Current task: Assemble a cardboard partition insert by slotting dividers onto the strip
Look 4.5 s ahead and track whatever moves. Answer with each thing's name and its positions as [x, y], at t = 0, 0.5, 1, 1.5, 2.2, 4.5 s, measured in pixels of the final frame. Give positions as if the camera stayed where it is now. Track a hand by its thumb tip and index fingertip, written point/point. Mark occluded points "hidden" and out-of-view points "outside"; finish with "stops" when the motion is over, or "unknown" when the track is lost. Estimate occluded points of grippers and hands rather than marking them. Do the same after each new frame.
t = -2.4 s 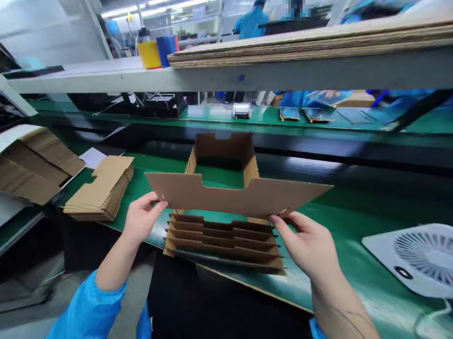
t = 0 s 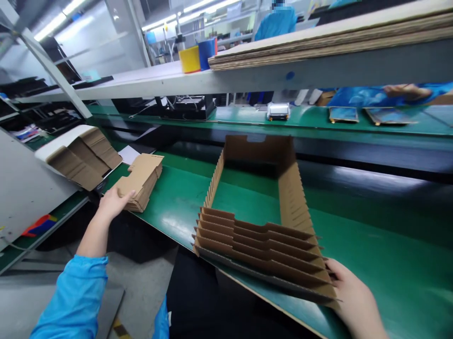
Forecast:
slotted cardboard partition frame: hidden hidden [259, 225] [254, 214] [254, 214] hidden
notched cardboard divider: [139, 175] [137, 176] [157, 162] [282, 219] [257, 210] [252, 214]
left hand: [134, 191]/[120, 188] [138, 191]/[122, 186] [128, 173]/[125, 167] [200, 201]/[210, 202] [205, 193]/[206, 191] [163, 173]/[158, 170]

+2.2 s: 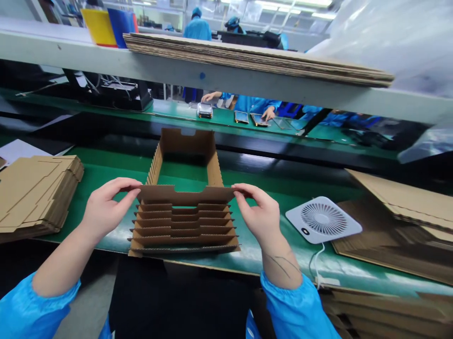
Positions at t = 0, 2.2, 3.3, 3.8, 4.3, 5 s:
notched cardboard divider: hidden [137, 165] [186, 179] [186, 179] [183, 179] [189, 182]
left hand: [138, 189]/[139, 187] [75, 175]/[67, 171] [147, 173]/[141, 169] [149, 175]/[142, 171] [148, 175]/[142, 171] [150, 175]/[148, 171]

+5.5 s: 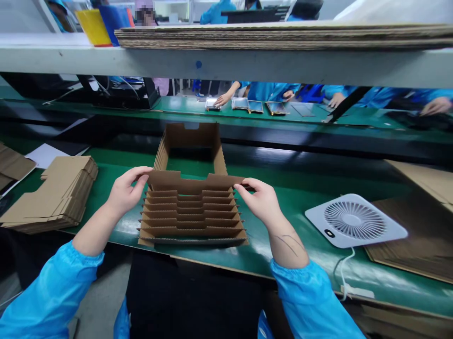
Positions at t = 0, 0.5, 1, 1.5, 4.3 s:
notched cardboard divider: [194, 184] [194, 186] [191, 193] [191, 191] [192, 198]
left hand: [147, 176]/[151, 170] [145, 178]/[147, 172] [132, 190]/[140, 187] [145, 192]/[145, 176] [37, 206]/[2, 217]
right hand: [236, 185]/[237, 188] [235, 186]/[235, 188] [234, 193]/[230, 198] [238, 189]/[236, 187] [244, 194]/[234, 189]

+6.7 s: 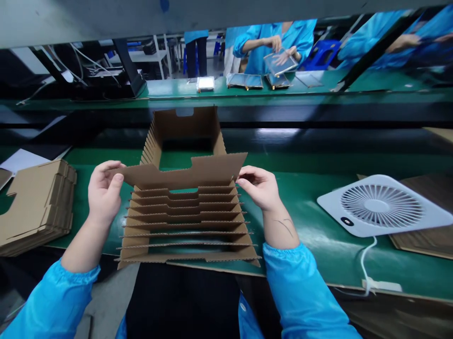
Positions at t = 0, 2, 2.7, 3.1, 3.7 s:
slotted cardboard partition frame: [184, 190] [191, 192] [189, 191] [196, 228] [196, 228]
notched cardboard divider: [177, 176] [189, 184] [189, 184] hidden hidden
bundle of cardboard dividers: [28, 200] [37, 200] [32, 176] [161, 188] [191, 165]
left hand: [124, 175]/[118, 166] [67, 197]/[33, 188] [58, 190]/[24, 149] [148, 226]/[169, 160] [174, 205]/[187, 166]
right hand: [235, 180]/[235, 178] [233, 184]/[232, 184] [233, 180]/[230, 181] [239, 172]/[237, 170] [254, 170]/[247, 145]

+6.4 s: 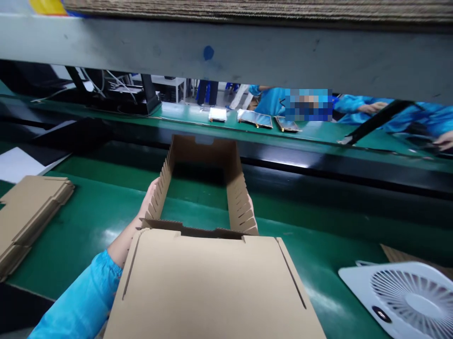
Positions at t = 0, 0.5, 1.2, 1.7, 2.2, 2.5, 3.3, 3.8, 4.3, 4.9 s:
notched cardboard divider: [211, 287] [211, 287] [211, 287] [217, 280] [216, 259] [209, 253] [229, 230] [214, 195] [209, 251] [209, 208]

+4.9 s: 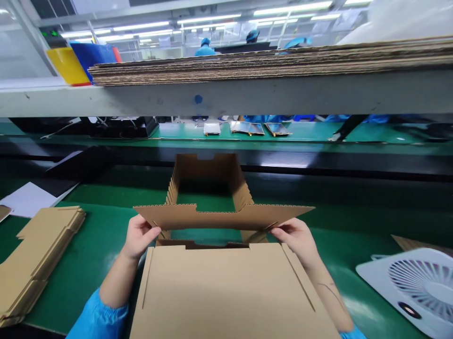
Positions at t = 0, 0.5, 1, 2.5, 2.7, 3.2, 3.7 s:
notched cardboard divider: [218, 219] [212, 221] [209, 228] [211, 238] [211, 239] [211, 239] hidden
notched cardboard divider: [226, 292] [226, 292] [226, 292] [226, 292] [226, 292] [223, 285] [218, 267]
left hand: [161, 227]/[159, 227] [160, 228]/[155, 227] [151, 228]/[155, 230] [140, 236]/[158, 228] [147, 230]/[159, 232] [150, 253]/[167, 223] [156, 228]/[160, 227]
right hand: [268, 228]/[269, 230] [273, 229]/[269, 231] [275, 234]/[275, 239] [286, 231]/[274, 240] [281, 228]/[273, 241] [296, 251]/[274, 239] [283, 235]/[280, 238]

